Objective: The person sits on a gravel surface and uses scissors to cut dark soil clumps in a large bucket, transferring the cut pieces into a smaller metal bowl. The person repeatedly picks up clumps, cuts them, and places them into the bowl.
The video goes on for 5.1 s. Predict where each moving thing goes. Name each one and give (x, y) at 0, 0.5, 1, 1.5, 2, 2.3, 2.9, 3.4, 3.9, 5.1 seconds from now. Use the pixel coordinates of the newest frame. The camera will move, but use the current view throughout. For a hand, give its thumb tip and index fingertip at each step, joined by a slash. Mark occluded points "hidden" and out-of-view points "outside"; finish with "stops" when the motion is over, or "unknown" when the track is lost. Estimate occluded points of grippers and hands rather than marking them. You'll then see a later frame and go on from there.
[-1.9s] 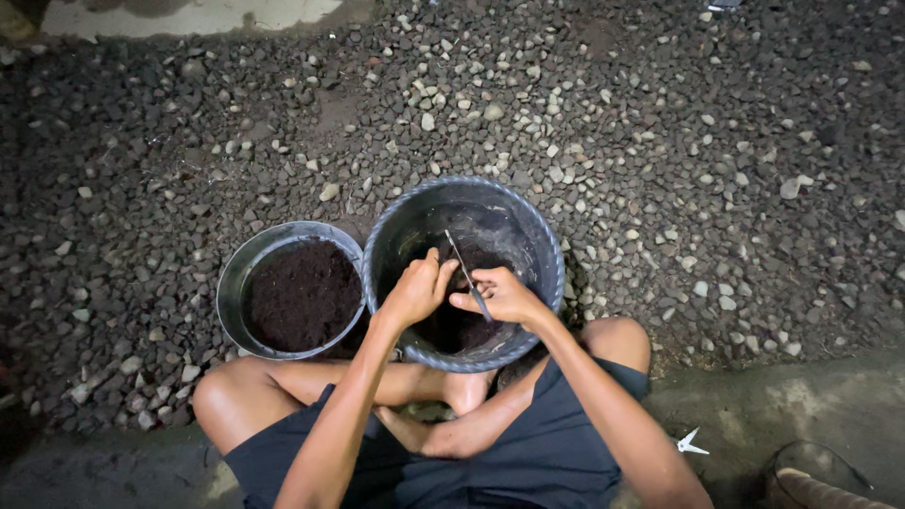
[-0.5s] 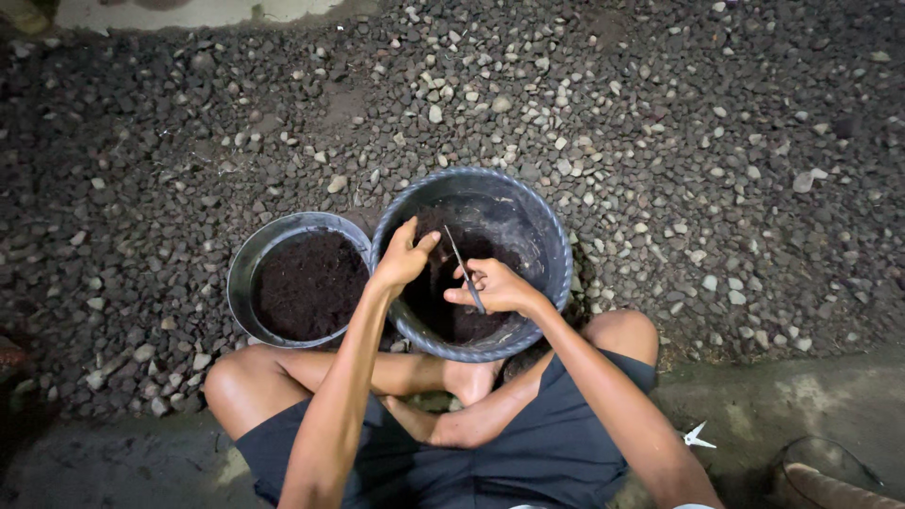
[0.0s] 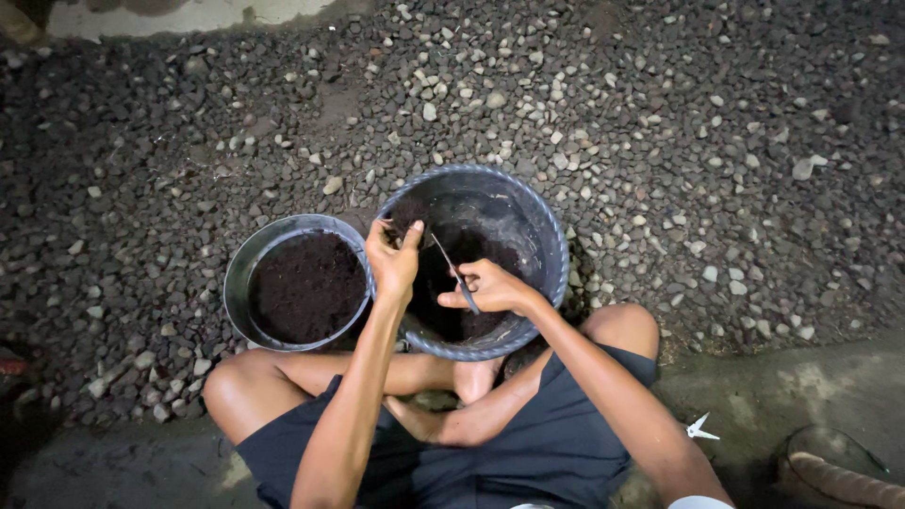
dark soil clump: (404, 219) (414, 257) (419, 262) (418, 245) (415, 254) (414, 256) (411, 253) (413, 255) stops
left hand: (422, 226)/(407, 229) (436, 252)/(425, 251) (436, 255)/(430, 256) (428, 250)/(419, 238) (431, 249)/(424, 247) (432, 254)/(426, 254) stops

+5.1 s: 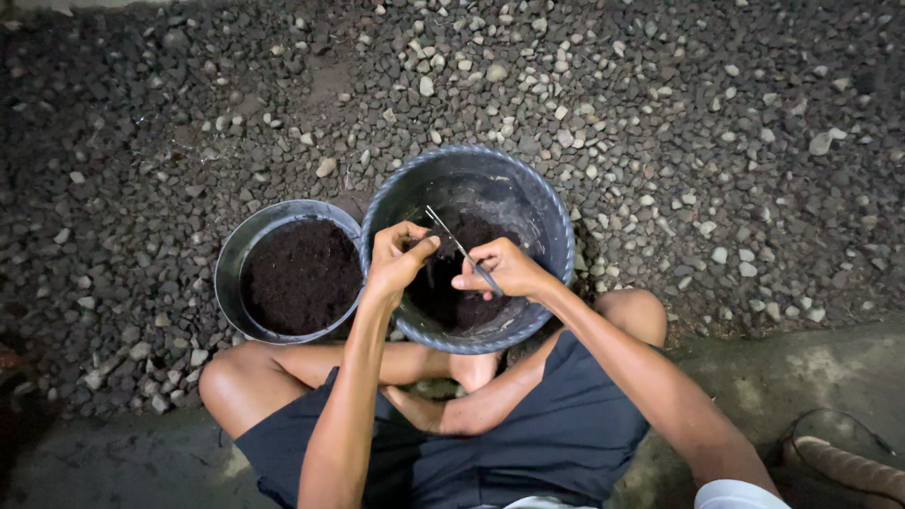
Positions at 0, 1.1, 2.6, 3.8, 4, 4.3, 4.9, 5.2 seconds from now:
left hand: (435, 241)/(429, 243) (429, 233)/(424, 224) (434, 243)/(428, 245) (431, 234)/(420, 230) (440, 241)/(435, 234) (436, 242)/(431, 235) (435, 243)/(431, 239) (425, 236)/(422, 230)
right hand: (457, 286)/(466, 284) (456, 304)/(457, 274) (454, 288)/(462, 279) (447, 298)/(449, 284) (449, 290)/(451, 280) stops

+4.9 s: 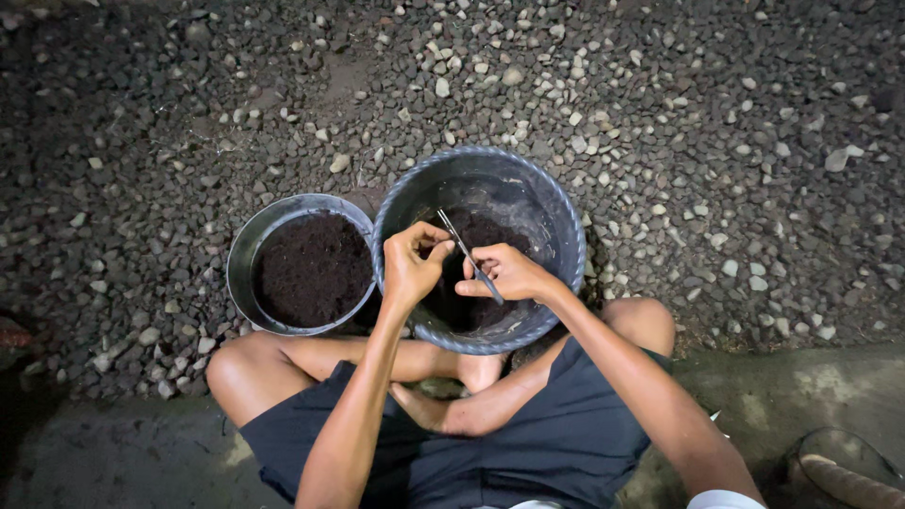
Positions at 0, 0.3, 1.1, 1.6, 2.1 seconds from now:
dark soil clump: (430, 247) (423, 243) (421, 248) (308, 235) hidden
left hand: (447, 242)/(444, 238) (437, 236)/(435, 229) (441, 243)/(436, 239) (321, 233)/(317, 216) (330, 276)/(320, 256)
right hand: (460, 290)/(473, 281) (460, 286)/(471, 277) (456, 287)/(475, 281) (470, 300)/(479, 260) (471, 298)/(479, 259)

